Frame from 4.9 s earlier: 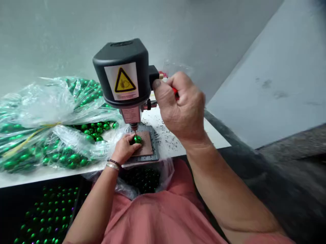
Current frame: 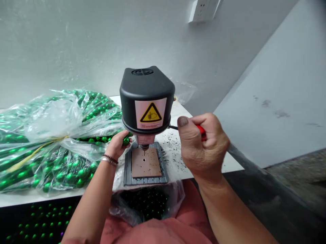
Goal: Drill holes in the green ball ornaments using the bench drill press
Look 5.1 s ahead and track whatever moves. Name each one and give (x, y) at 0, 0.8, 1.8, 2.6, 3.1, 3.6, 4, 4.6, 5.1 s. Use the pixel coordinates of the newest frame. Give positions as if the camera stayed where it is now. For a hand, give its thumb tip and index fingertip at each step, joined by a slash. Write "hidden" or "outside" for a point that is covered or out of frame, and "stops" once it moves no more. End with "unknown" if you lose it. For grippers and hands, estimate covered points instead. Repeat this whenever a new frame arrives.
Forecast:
drill press lever with red knob: (200, 131) (200, 133) (200, 134) (192, 95) (187, 88) (198, 105) (194, 152) (190, 158) (199, 130)
shiny green ball ornament: (126, 140) (129, 159) (134, 162) (138, 158) (142, 158) stops
left hand: (131, 131)/(130, 131) (132, 159)/(131, 157) (133, 161)/(134, 154) (143, 160)/(139, 155) (146, 162)/(141, 153) (148, 162)/(145, 153) (147, 163)/(145, 154) (147, 163)/(145, 154) (146, 165)/(144, 157)
right hand: (180, 121)/(186, 133) (183, 122)/(186, 133) (185, 123)/(186, 133) (176, 82)/(190, 101) (175, 75)/(186, 93) (185, 92)/(190, 108) (180, 140)/(184, 145) (176, 149)/(180, 151) (182, 125)/(187, 132)

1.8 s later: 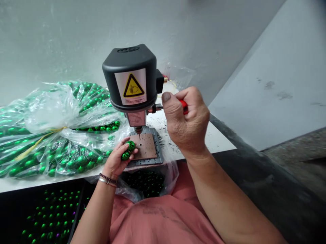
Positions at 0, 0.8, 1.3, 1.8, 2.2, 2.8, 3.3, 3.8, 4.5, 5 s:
drill press lever with red knob: (182, 106) (177, 69) (173, 63) (180, 77) (179, 125) (177, 133) (182, 102) (183, 96) stops
shiny green ball ornament: (130, 146) (134, 143) (139, 143) (140, 142) (141, 143) (141, 143) (139, 143) hidden hidden hidden
shiny green ball ornament: (125, 155) hidden hidden hidden hidden hidden hidden (124, 150) (134, 145) (138, 142)
left hand: (129, 144)/(130, 139) (139, 144)/(136, 140) (142, 146)/(138, 139) (144, 146)/(141, 138) (144, 146)/(142, 139) (144, 147)/(141, 139) (142, 148)/(140, 141) (131, 151)/(131, 146) (139, 148)/(136, 139) (140, 145)/(139, 137)
right hand: (167, 95)/(171, 108) (160, 55)/(176, 76) (160, 48)/(172, 69) (166, 63)/(175, 82) (167, 116)/(170, 121) (165, 127)/(168, 128) (167, 99)/(172, 106) (169, 82)/(177, 99) (169, 86)/(173, 96) (173, 88)/(173, 98)

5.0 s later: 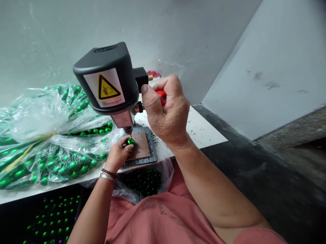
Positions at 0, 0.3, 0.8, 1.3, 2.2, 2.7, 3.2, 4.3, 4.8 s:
drill press lever with red knob: (161, 98) (161, 98) (162, 122) (162, 131) (160, 88) (160, 93) (161, 94) (161, 102) (161, 102)
clear plastic bag of green ornaments: (51, 135) (51, 135) (51, 135) (51, 135) (51, 135) (47, 138) (43, 128) (49, 137) (49, 137)
shiny green ball ornament: (130, 142) (134, 142) (134, 143) (133, 143) (133, 160) hidden hidden hidden hidden
left hand: (133, 146)/(131, 137) (136, 147)/(134, 138) (136, 147)/(134, 138) (136, 147)/(135, 138) (134, 167)/(133, 152) (65, 154)/(40, 162) (13, 143)/(20, 138) (100, 133)/(98, 126) (117, 147)/(115, 141)
right hand: (148, 88)/(153, 97) (148, 88)/(153, 98) (148, 116)/(154, 118) (150, 126)/(154, 126) (142, 77)/(152, 89) (143, 83)/(151, 94) (144, 84)/(152, 95) (143, 93)/(152, 100) (145, 94)/(152, 100)

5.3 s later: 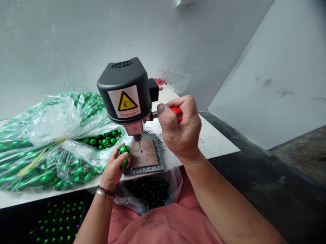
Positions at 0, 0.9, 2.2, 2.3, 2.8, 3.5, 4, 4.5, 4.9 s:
drill press lever with red knob: (176, 115) (176, 115) (177, 127) (177, 132) (175, 141) (174, 100) (176, 105) (176, 108) (176, 109)
shiny green ball ornament: (124, 150) (131, 149) (141, 150) (142, 150) (142, 150) (139, 152) hidden hidden hidden
shiny green ball ornament: (123, 163) hidden hidden hidden hidden hidden (124, 162) (134, 157) (139, 153)
left hand: (127, 152)/(124, 144) (134, 152)/(131, 142) (143, 155)/(142, 145) (143, 154)/(141, 145) (143, 155)/(141, 146) (142, 158)/(140, 150) (132, 156)/(131, 151) (138, 158)/(134, 147) (139, 156)/(139, 147)
right hand: (160, 107)/(166, 112) (161, 108)/(165, 111) (163, 119)/(170, 127) (164, 124)/(169, 130) (163, 134)/(166, 136) (159, 91)/(166, 103) (159, 96)/(167, 108) (161, 100)/(168, 110) (160, 102)/(168, 110)

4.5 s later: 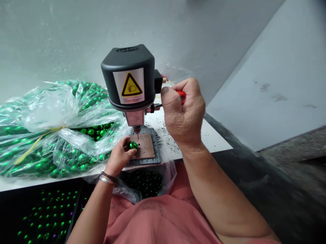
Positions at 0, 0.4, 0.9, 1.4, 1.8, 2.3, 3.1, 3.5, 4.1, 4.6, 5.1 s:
drill press lever with red knob: (180, 97) (181, 98) (180, 100) (180, 108) (176, 128) (171, 139) (180, 87) (180, 93) (179, 98) (179, 101) (179, 101)
shiny green ball ornament: (133, 146) (138, 143) (142, 141) (139, 142) (138, 141) (136, 144) (133, 205) hidden hidden hidden hidden
shiny green ball ornament: hidden hidden hidden hidden hidden hidden hidden hidden (94, 133) (122, 149) (130, 143)
left hand: (136, 150)/(132, 139) (137, 148)/(137, 140) (143, 146)/(141, 136) (143, 146)/(141, 139) (143, 146)/(140, 141) (143, 147)/(139, 139) (100, 130)/(103, 127) (115, 143)/(116, 133) (107, 133)/(100, 122) (121, 145)/(125, 141) (125, 144)/(127, 139)
right hand: (166, 87)/(172, 99) (165, 89)/(172, 99) (166, 91)/(172, 100) (164, 99)/(171, 106) (164, 121)/(168, 126) (161, 131)/(165, 131) (163, 74)/(170, 90) (163, 83)/(170, 94) (166, 87)/(170, 98) (165, 90)/(170, 99) (167, 91)/(169, 101)

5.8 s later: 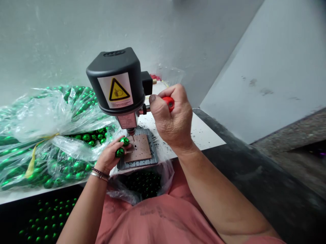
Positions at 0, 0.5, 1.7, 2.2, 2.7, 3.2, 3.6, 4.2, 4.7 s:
drill press lever with red knob: (168, 104) (168, 105) (168, 126) (167, 134) (169, 104) (168, 103) (169, 106) (169, 103) (169, 106)
shiny green ball ornament: (125, 142) (133, 144) (133, 143) (131, 145) (128, 147) (128, 183) hidden hidden hidden
shiny green ball ornament: (120, 152) hidden hidden hidden hidden (120, 147) (128, 144) (131, 144) (135, 144)
left hand: (124, 143)/(125, 136) (134, 147)/(132, 142) (137, 148)/(137, 141) (137, 149)/(135, 141) (136, 151)/(136, 144) (112, 132)/(122, 140) (132, 147)/(130, 139) (135, 147)/(133, 140) (138, 148)/(135, 140)
right hand: (154, 96)/(158, 103) (155, 97)/(158, 103) (157, 121)/(161, 126) (157, 130)/(158, 129) (154, 100)/(159, 109) (154, 96)/(160, 104) (153, 99)/(160, 105) (154, 96)/(161, 104) (155, 100)/(161, 106)

